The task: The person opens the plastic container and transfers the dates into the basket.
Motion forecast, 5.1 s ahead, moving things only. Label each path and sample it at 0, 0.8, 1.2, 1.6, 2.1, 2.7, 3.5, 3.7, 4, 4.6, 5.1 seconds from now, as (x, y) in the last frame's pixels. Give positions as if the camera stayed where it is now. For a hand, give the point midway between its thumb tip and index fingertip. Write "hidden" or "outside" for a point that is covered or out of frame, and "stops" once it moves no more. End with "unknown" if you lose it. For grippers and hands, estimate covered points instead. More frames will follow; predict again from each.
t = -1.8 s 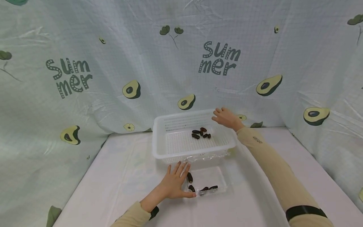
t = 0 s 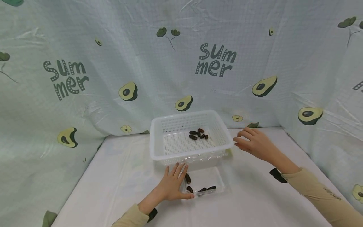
dark brown date: (188, 179) (188, 179) (188, 179) (188, 179) (188, 178) (190, 177) (195, 180) (197, 180) (197, 180) (199, 179) (207, 176)
right hand: (233, 143) (217, 175) (202, 181) (192, 182) (189, 180) (192, 178) (195, 175) (197, 176) (198, 177) (200, 177) (206, 175)

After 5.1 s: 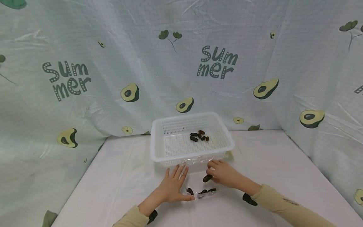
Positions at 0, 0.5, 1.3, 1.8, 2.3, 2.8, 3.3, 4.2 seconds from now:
dark brown date: (208, 178) (223, 174) (239, 150) (231, 131) (216, 122) (203, 124) (191, 126) (182, 142)
right hand: (207, 176) (224, 172) (241, 148) (231, 131) (216, 121) (202, 123) (190, 123) (184, 127)

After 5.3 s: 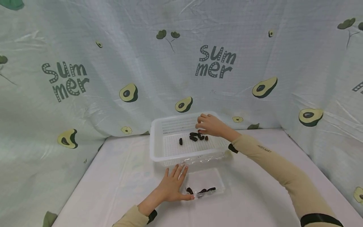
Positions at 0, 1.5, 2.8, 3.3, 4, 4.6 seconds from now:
right hand: (196, 131) (225, 164) (209, 183) (201, 189) (202, 190) (203, 186)

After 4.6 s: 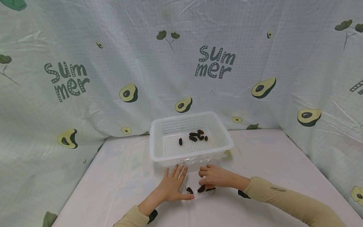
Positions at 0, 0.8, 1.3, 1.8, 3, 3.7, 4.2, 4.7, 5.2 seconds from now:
dark brown date: (201, 189) (216, 181) (228, 176) (236, 161) (211, 126) (193, 120) (186, 122) (185, 125) (182, 136)
right hand: (202, 186) (219, 178) (231, 174) (239, 160) (213, 126) (194, 119) (186, 121) stops

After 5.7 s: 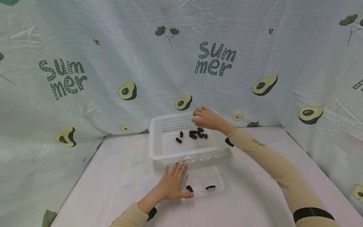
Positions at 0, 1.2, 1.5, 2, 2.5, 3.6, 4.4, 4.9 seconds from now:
dark brown date: (210, 187) (210, 187) (210, 187) (210, 187) (210, 187) (211, 185) (217, 177) (224, 177)
right hand: (192, 123) (225, 167) (219, 170) (214, 177) (209, 185) (209, 186) (217, 176) (225, 175)

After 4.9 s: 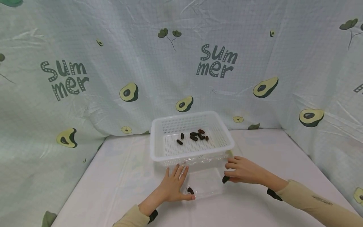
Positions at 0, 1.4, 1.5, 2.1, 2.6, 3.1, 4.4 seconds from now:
dark brown date: (226, 179) (235, 141) (233, 138) (212, 128) (202, 121) (195, 122) (185, 146)
right hand: (226, 177) (235, 142) (232, 140) (212, 129) (202, 122) (193, 122) (186, 127)

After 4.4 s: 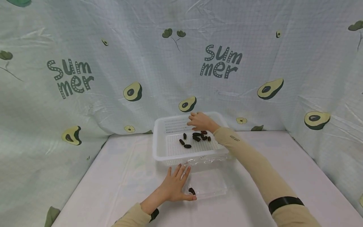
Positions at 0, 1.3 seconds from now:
right hand: (189, 127) (220, 135)

